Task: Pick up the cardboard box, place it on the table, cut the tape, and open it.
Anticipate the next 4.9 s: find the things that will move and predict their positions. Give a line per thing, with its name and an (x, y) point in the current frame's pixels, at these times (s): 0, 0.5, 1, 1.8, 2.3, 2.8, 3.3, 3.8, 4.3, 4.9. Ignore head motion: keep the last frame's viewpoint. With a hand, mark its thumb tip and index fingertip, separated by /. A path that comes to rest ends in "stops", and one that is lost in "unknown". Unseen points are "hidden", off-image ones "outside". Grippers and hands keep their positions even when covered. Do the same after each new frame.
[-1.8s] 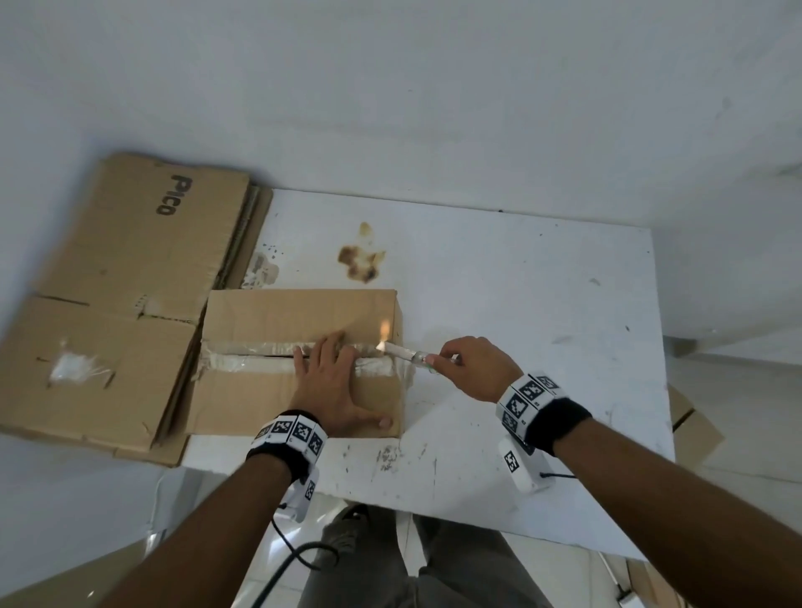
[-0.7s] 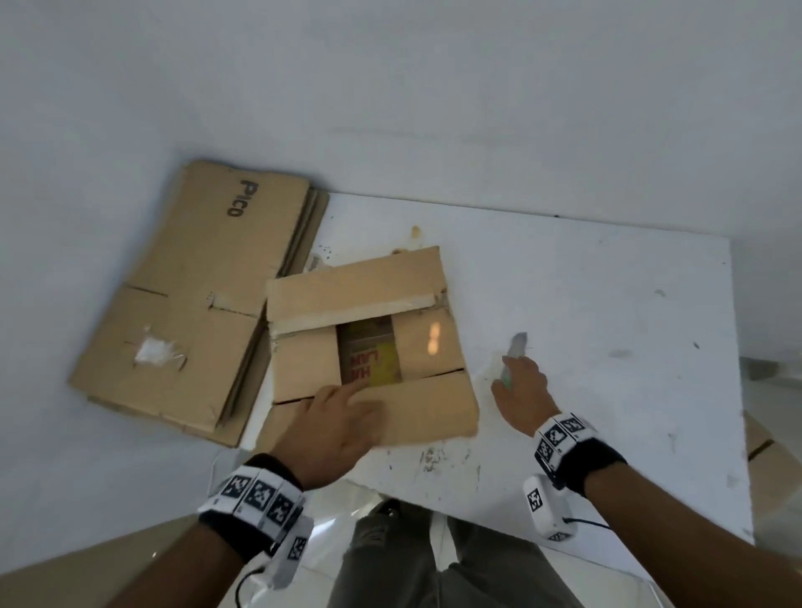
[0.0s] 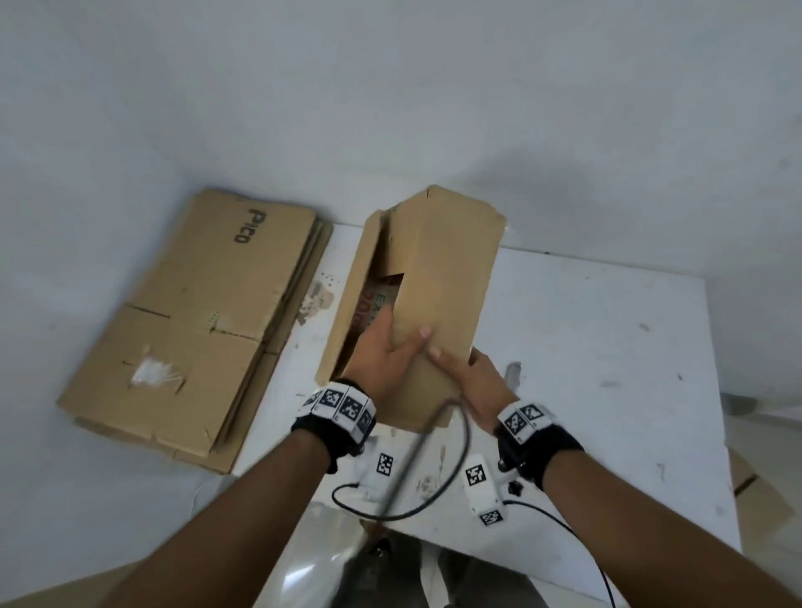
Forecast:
cardboard box with yellow printed inside: (416, 301) (391, 298) (357, 310) (357, 274) (344, 281) (358, 280) (349, 284) (375, 364) (388, 366) (391, 369)
left hand: (432, 326)/(415, 308) (385, 355)/(335, 349) (355, 376)/(329, 365) (388, 352)/(338, 284) (349, 324)/(309, 293) (376, 324)/(333, 282) (348, 297)/(315, 269) (330, 363)/(321, 386) (374, 491)/(351, 423) (363, 351)/(351, 293)
right hand: (425, 346)/(432, 342) (422, 296)/(435, 300) (356, 323)/(355, 268) (386, 264)/(365, 263) (352, 312)/(353, 276) (373, 354)/(390, 318) (342, 276)/(359, 259) (426, 354)/(426, 363) (409, 487)/(422, 420) (405, 332)/(418, 282)

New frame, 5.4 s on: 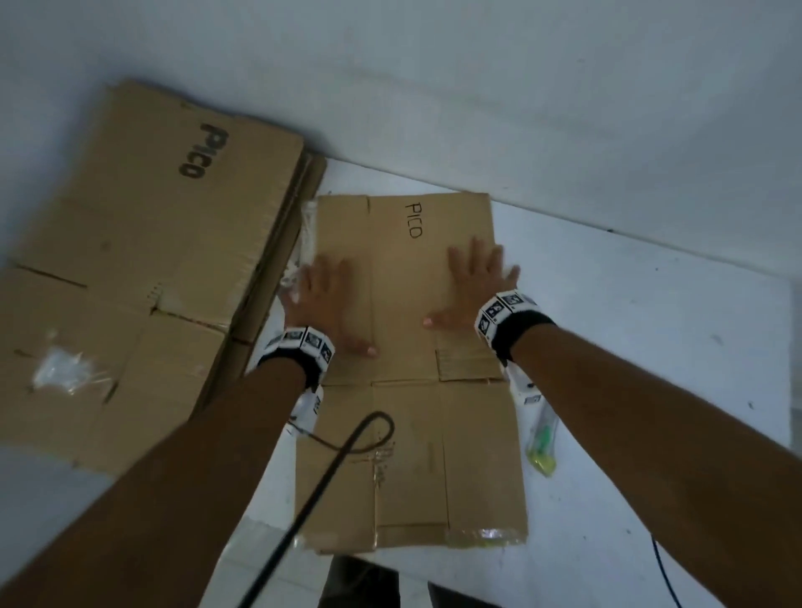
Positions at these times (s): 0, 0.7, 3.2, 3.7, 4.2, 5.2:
cardboard box with yellow printed inside: (407, 374) (374, 401) hidden hidden hidden (130, 297)
taped brown cardboard box: hidden hidden (688, 490) (688, 490) (677, 487) outside
left hand: (377, 353)/(332, 263) (255, 401)/(229, 363) unknown
right hand: (423, 323)/(458, 250) (449, 372)/(460, 375) unknown

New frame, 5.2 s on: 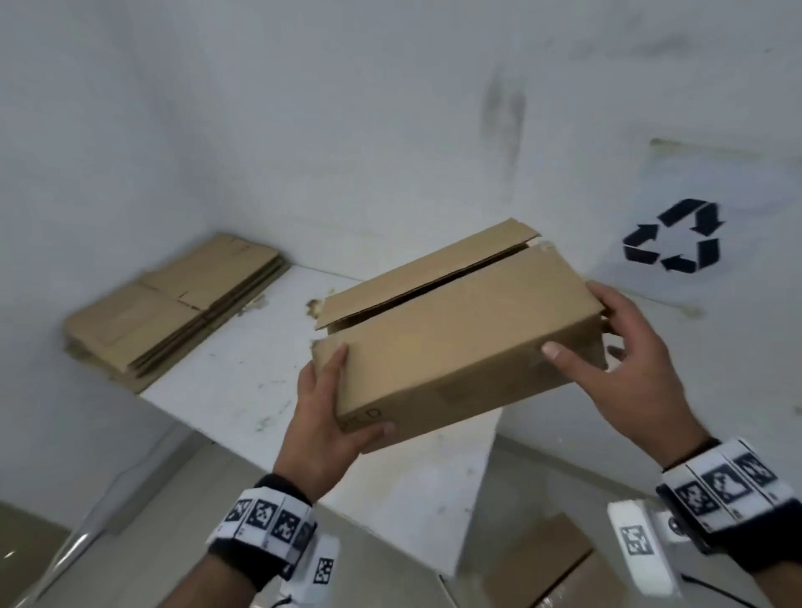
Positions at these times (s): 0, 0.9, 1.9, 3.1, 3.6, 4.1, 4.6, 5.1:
green utility knife: (340, 384) (340, 384) (340, 384) (322, 301) (291, 291) (235, 304) (244, 313) (298, 329)
taped brown cardboard box: (457, 332) (269, 309) (243, 276) (267, 309) (273, 324) (266, 327) (270, 329) (272, 334)
left hand: (385, 425)/(338, 344) (188, 316)/(203, 301) (251, 329)/(247, 294) (235, 322)/(234, 324) (248, 329)/(256, 308) (238, 325)/(245, 312) (241, 328)/(246, 313) (243, 331)/(247, 314)
right hand: (546, 348)/(579, 285) (336, 285)/(334, 275) (280, 235)/(282, 228) (325, 309)/(322, 318) (299, 295)/(295, 308) (241, 303)/(242, 303) (252, 312)/(253, 314) (303, 327)/(307, 329)

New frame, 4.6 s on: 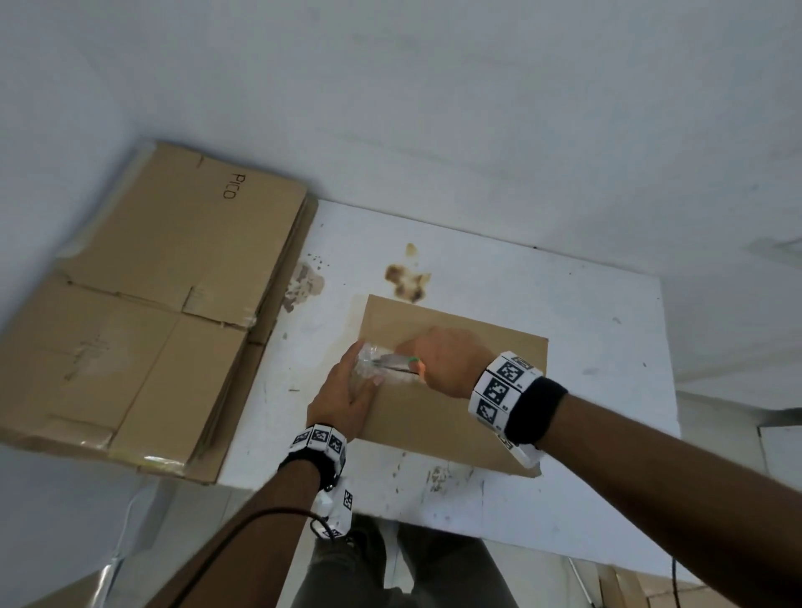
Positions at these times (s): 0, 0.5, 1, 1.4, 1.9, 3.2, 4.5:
green utility knife: (401, 365) (515, 387) (554, 405) (583, 405) (606, 417) (621, 420) (499, 383)
taped brown cardboard box: (451, 382) (449, 385) (455, 386) (469, 388) (479, 390) (468, 385) (470, 406)
left hand: (378, 374)/(360, 339) (377, 374)/(360, 339) (399, 381)/(383, 353) (522, 420)/(491, 394) (524, 404)/(487, 396) (506, 389)/(497, 359) (471, 420)/(405, 356)
right hand: (416, 362)/(402, 355) (528, 386)/(510, 374) (570, 404)/(547, 393) (598, 406)/(573, 397) (603, 426)/(583, 418) (618, 426)/(602, 407) (497, 379)/(495, 372)

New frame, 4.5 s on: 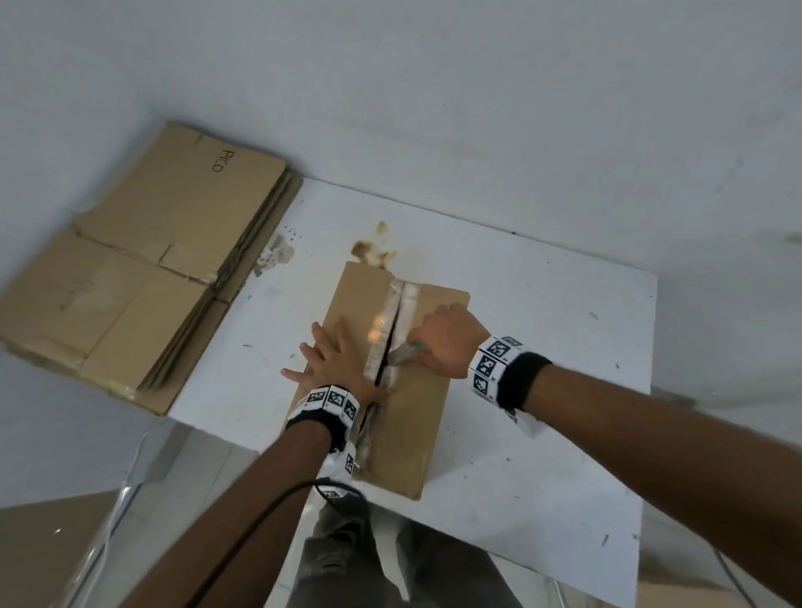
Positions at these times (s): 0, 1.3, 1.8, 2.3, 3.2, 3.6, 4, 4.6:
green utility knife: (406, 352) (466, 357) (458, 354) (467, 366) (471, 379) (452, 375) (492, 360) (486, 384)
taped brown cardboard box: (382, 374) (341, 354) (339, 364) (335, 366) (334, 362) (334, 370) (339, 341) (344, 345)
left hand: (391, 391)/(334, 321) (387, 350)/(365, 298) (398, 337)/(392, 306) (393, 346)/(391, 307) (413, 404)/(385, 350) (412, 416)/(385, 365) (402, 376)/(392, 354) (336, 406)/(327, 390)
right hand: (409, 349)/(418, 345) (471, 353)/(454, 369) (463, 345)/(454, 360) (473, 359)/(486, 382) (476, 388)/(473, 373) (453, 376)/(453, 364) (494, 379)/(492, 353) (449, 403)/(465, 389)

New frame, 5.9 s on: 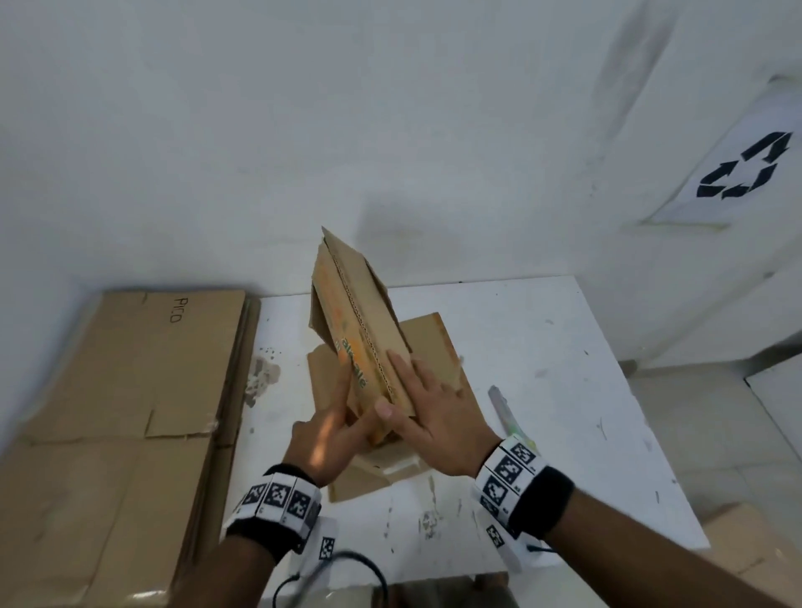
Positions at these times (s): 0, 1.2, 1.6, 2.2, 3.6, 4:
taped brown cardboard box: (373, 364) (383, 391) (396, 400) (391, 395) (316, 404) (124, 447)
left hand: (385, 399)/(349, 350) (348, 393)/(320, 405) (369, 418)/(351, 394) (377, 371)/(366, 309) (232, 476)/(219, 463) (75, 532)/outside
right hand: (378, 412)/(393, 349) (445, 377)/(458, 371) (444, 388)/(454, 366) (418, 354)/(412, 304) (372, 424)/(381, 419) (201, 444)/(238, 391)

